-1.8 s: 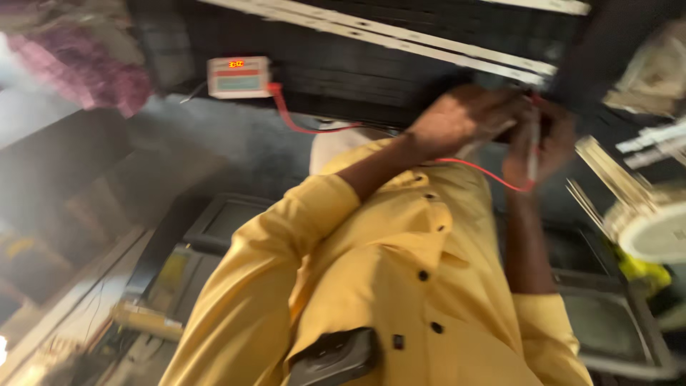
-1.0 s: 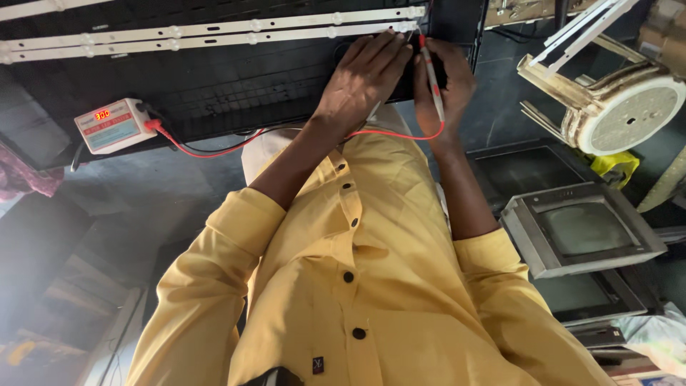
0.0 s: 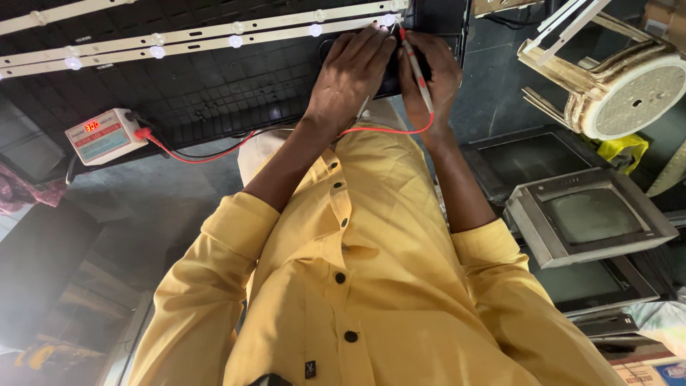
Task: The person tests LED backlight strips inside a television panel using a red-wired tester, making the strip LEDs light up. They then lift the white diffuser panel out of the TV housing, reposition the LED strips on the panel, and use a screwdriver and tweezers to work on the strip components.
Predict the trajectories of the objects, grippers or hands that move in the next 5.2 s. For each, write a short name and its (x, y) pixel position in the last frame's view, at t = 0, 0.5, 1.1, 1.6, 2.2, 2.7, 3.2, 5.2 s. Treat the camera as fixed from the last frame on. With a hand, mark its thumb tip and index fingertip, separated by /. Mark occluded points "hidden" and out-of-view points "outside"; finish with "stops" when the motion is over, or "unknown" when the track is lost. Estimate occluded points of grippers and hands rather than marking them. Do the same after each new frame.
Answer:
white LED backlight tester box: (106, 137) (106, 137) (106, 137) (106, 137) (106, 137) (90, 139) (122, 166) hidden
red test probe: (417, 71) (412, 71) (411, 70) (429, 69) (386, 90) (303, 147) (248, 197) hidden
black test probe: (364, 102) hidden hidden (364, 105) (332, 116) (302, 155) (260, 213) hidden
white LED backlight strip: (59, 13) (59, 13) (59, 13) (59, 13) (59, 13) (59, 13) hidden (13, 65)
left hand: (380, 64)/(389, 36) (379, 71)/(388, 39) (379, 68)/(389, 31) (380, 71)/(388, 37) (332, 105)/(329, 59) (167, 153)/(110, 112) (131, 210)/(66, 180) (91, 50)/(57, 9)
right hand: (405, 51)/(409, 35) (398, 50)/(403, 36) (392, 50)/(398, 35) (413, 47)/(418, 26) (365, 93)/(354, 60) (294, 163)/(284, 156) (274, 240)/(268, 226) outside

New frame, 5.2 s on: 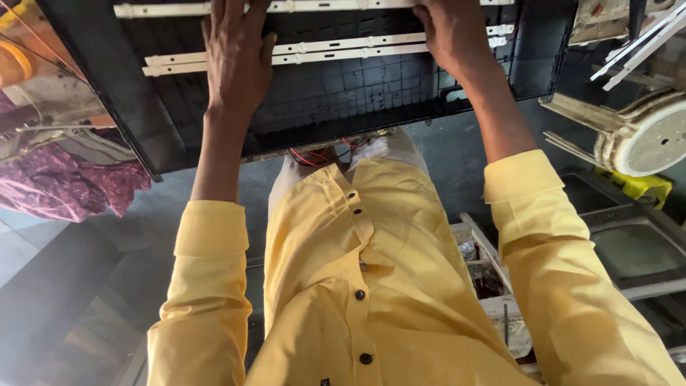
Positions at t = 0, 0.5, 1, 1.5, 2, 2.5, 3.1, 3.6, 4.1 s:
white LED backlight strip: (328, 56) (328, 56) (335, 63) (338, 73) (338, 74) (341, 95) (349, 117) stops
white LED backlight strip: (330, 45) (330, 45) (336, 56) (335, 62) (335, 67) (339, 86) (353, 106) stops
white LED backlight strip: (322, 5) (341, 32) (342, 46) (334, 58) (335, 62) (338, 80) (341, 98) (344, 88) (342, 83)
left hand: (268, 40)/(266, 1) (265, 53)/(267, 36) (272, 62)/(267, 48) (270, 66)/(270, 61) (281, 83)/(277, 68) (288, 105)/(286, 79) (287, 114)/(285, 105) (287, 106)/(285, 95) (286, 104)/(291, 90)
right hand: (420, 11)/(417, 3) (429, 36)/(426, 26) (413, 55)/(419, 36) (414, 65)/(418, 44) (419, 60)/(419, 48) (427, 87)/(429, 75) (427, 93)/(429, 87) (432, 76)/(437, 70) (430, 74)/(427, 73)

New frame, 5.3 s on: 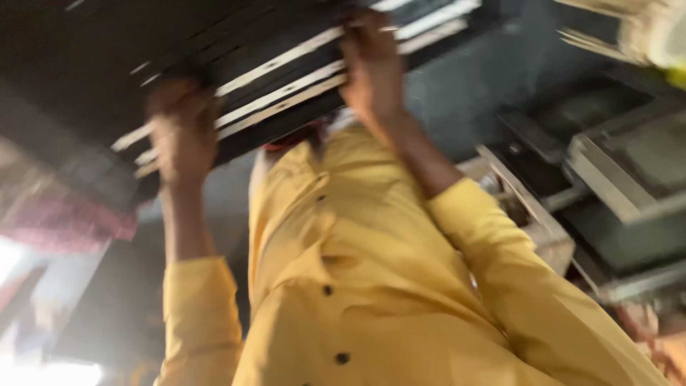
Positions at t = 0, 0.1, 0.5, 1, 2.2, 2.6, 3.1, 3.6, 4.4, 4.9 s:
white LED backlight strip: (281, 61) (279, 59) (282, 48) (286, 40) (278, 51) (270, 65) (256, 79) (254, 79) (250, 80) (247, 83)
left hand: (212, 104)/(211, 93) (210, 102)/(208, 87) (235, 92)/(227, 75) (241, 79)/(229, 67) (227, 93)/(218, 77) (225, 110)/(219, 90) (206, 110)/(202, 107) (203, 111)/(200, 111) (198, 114)/(195, 108) (193, 119)/(189, 109)
right hand: (355, 56)/(344, 26) (355, 56)/(342, 34) (369, 32)/(351, 18) (376, 26)/(349, 10) (366, 25)/(341, 20) (352, 31)/(350, 23) (338, 45)/(318, 42) (339, 50)/(323, 45) (334, 51)/(314, 44) (328, 61)/(307, 46)

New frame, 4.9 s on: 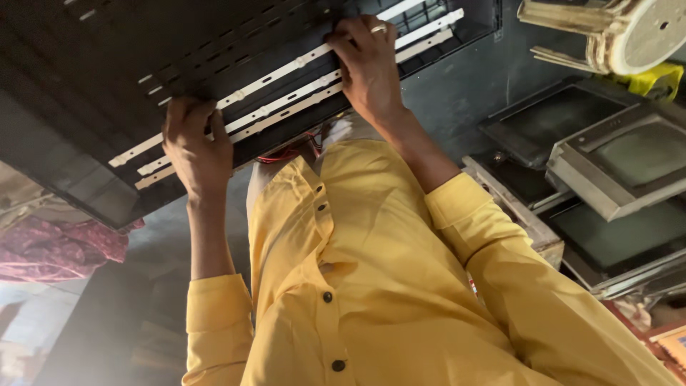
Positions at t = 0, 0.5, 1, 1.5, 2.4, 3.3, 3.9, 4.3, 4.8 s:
white LED backlight strip: (292, 98) (292, 98) (292, 98) (292, 98) (278, 109) hidden hidden hidden hidden
white LED backlight strip: (270, 78) (267, 77) (264, 82) (261, 83) (282, 100) (284, 180) (256, 129) (276, 131) (245, 152)
left hand: (215, 115)/(212, 105) (212, 116)/(211, 106) (210, 117)/(206, 108) (207, 119)/(205, 113) (242, 136)/(231, 120) (251, 208)/(242, 191) (218, 152)/(197, 140) (214, 134)/(207, 125) (192, 134)/(181, 123)
right hand: (347, 58)/(329, 42) (342, 59)/(322, 40) (339, 61)/(323, 45) (336, 60)/(320, 49) (344, 79)/(340, 65) (346, 150)/(338, 137) (301, 105)/(294, 98) (301, 113)/(293, 106) (313, 123)/(293, 105)

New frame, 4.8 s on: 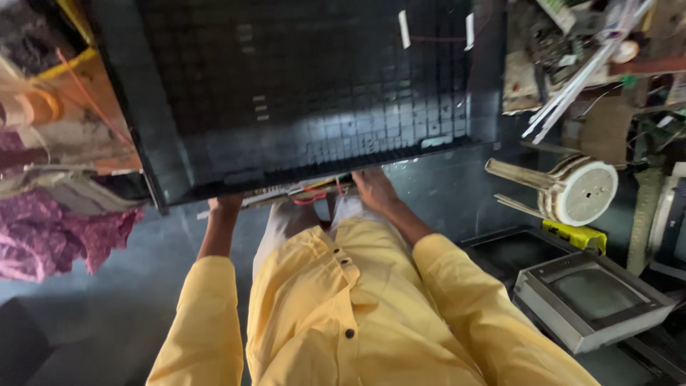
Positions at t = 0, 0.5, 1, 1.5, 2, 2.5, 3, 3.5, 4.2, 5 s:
white perforated diffuser panel: hidden hidden hidden outside outside outside outside (329, 66) (322, 92) (310, 102)
left hand: (250, 162)/(245, 151) (241, 188)/(239, 188) (218, 249)/(204, 237) (139, 20)/outside unknown
right hand: (355, 182)/(344, 163) (400, 202)/(388, 188) (473, 121)/(472, 120) outside unknown

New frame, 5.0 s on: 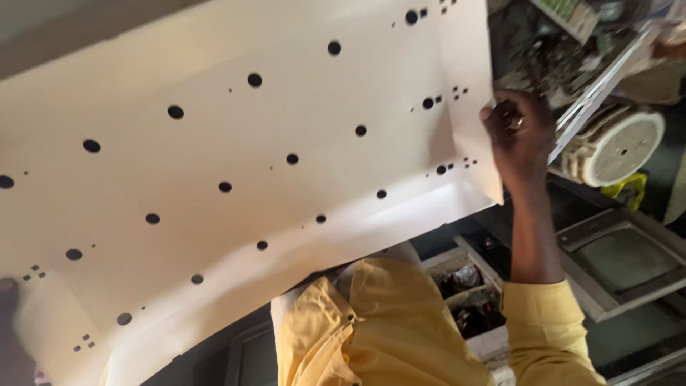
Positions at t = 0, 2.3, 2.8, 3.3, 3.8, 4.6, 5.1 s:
white perforated diffuser panel: (259, 173) hidden hidden (223, 169) (223, 161) (268, 196) (298, 200)

